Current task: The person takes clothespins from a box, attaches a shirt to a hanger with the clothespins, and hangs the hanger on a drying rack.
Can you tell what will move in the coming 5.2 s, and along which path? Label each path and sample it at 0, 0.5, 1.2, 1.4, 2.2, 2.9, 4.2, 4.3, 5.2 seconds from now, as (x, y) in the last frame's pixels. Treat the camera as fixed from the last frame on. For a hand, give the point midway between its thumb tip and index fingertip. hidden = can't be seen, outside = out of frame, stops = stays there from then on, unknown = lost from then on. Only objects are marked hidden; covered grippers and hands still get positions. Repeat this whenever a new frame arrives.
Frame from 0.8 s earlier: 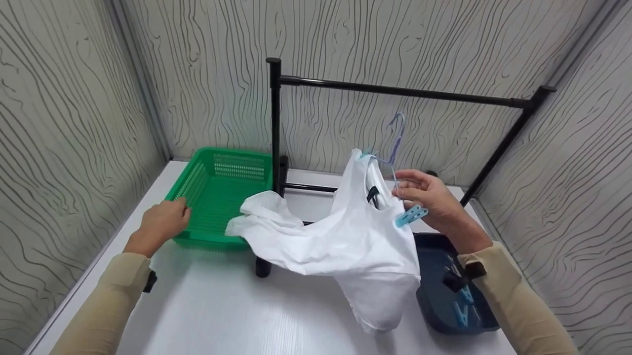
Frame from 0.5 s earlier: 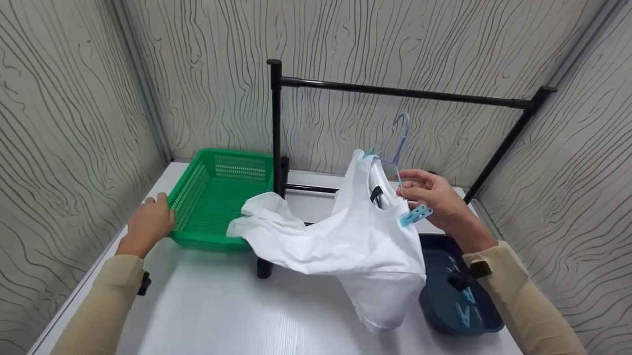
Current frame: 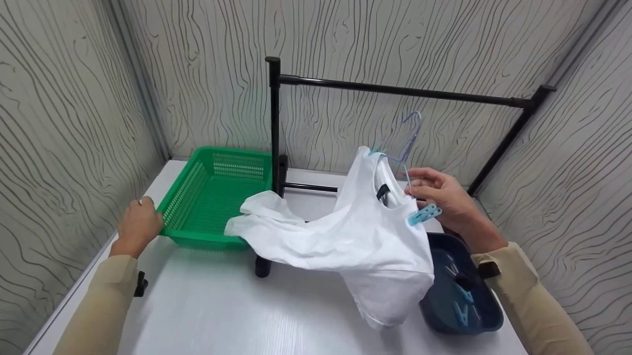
green plastic basket: (221, 196) (220, 196) (215, 197) (210, 197) (199, 197) stops
white shirt pinned to a hanger: (365, 235) (372, 233) (376, 235) (377, 236) (389, 246) (390, 248) (382, 244) (379, 244) (368, 236)
left hand: (163, 217) (164, 221) (156, 221) (152, 224) (141, 226) (140, 226) (210, 198) (217, 196) (268, 173)
right hand: (415, 191) (424, 189) (430, 187) (435, 186) (452, 187) (451, 186) (436, 176) (431, 173) (404, 156)

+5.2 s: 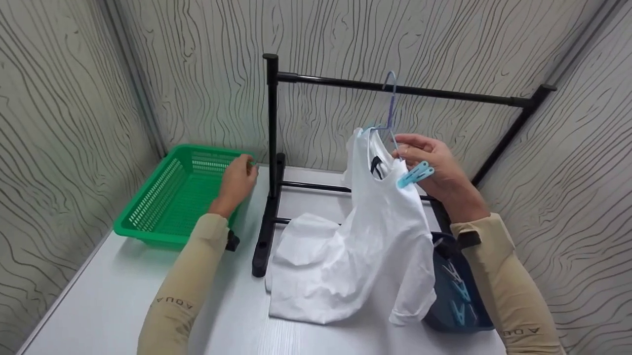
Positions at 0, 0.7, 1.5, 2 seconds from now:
white shirt pinned to a hanger: (367, 237) (356, 229) (347, 217) (343, 212)
left hand: (265, 172) (276, 156) stops
right hand: (404, 155) (388, 139) (383, 130) (383, 128)

